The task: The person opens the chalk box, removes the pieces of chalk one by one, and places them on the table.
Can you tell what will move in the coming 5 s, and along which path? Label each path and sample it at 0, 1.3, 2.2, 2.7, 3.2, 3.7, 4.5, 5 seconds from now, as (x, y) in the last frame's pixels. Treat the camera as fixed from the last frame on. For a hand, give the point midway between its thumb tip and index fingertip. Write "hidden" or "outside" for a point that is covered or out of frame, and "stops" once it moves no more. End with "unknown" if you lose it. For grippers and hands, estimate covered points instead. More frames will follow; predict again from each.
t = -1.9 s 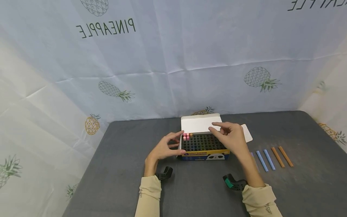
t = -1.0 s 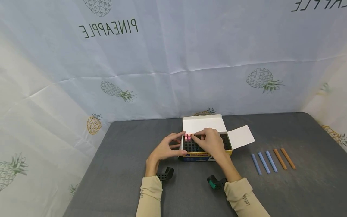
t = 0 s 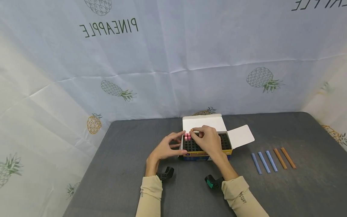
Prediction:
orange chalk stick: (192, 133) (196, 139) (211, 143) (228, 142) (238, 143) (245, 142) (268, 141) (290, 146)
right hand: (191, 132) (196, 137) (210, 142) (228, 141) (239, 141) (247, 139) (271, 139) (292, 141)

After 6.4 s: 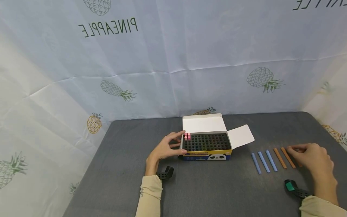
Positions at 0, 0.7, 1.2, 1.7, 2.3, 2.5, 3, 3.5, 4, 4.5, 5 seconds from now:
right hand: (296, 149) (296, 148) (299, 143) (296, 131) (277, 125) (271, 126) (260, 127) (246, 126) (227, 126) (214, 126) (201, 128)

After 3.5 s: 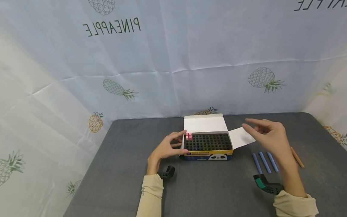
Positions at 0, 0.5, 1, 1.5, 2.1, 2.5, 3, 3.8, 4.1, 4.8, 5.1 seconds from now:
bright pink chalk stick: (190, 137) (190, 137) (190, 137) (190, 137) (190, 137) (190, 137) (190, 137) (190, 134) (191, 134) (198, 134) (198, 136)
right hand: (247, 125) (229, 126) (216, 125) (203, 127) (191, 134) (190, 138) (189, 140) (188, 135) (189, 135) (197, 133) (197, 136)

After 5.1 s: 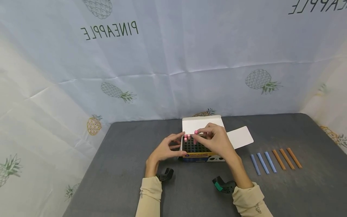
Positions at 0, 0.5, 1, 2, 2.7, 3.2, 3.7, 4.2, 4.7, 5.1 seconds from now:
bright pink chalk stick: (196, 137) (206, 142) (226, 139) (237, 139) (261, 139) (278, 141) (290, 140) (301, 145) (305, 157) (302, 154)
right hand: (195, 137) (206, 142) (227, 140) (240, 141) (264, 141) (280, 142) (293, 140) (308, 140) (309, 150) (306, 148)

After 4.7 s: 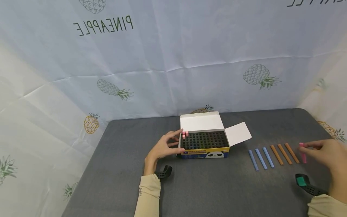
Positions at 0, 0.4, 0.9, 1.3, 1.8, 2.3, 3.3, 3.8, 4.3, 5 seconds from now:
bright pink chalk stick: (303, 153) (299, 149) (298, 148) (299, 149) (298, 147) (299, 151) stops
right hand: (307, 145) (304, 143) (303, 146) (302, 146) (302, 146) (303, 140) (274, 128) (259, 124) (242, 124) (232, 122)

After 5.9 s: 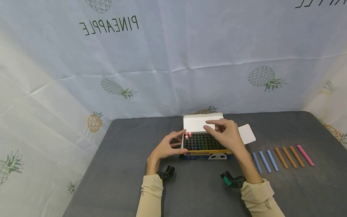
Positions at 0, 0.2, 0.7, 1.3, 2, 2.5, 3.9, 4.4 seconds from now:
light pink chalk stick: (190, 134) (190, 134) (190, 134) (189, 133) (188, 131) (192, 129) (210, 132) (218, 130)
right hand: (206, 126) (201, 128) (190, 133) (189, 136) (187, 131) (191, 127) (209, 132) (218, 130)

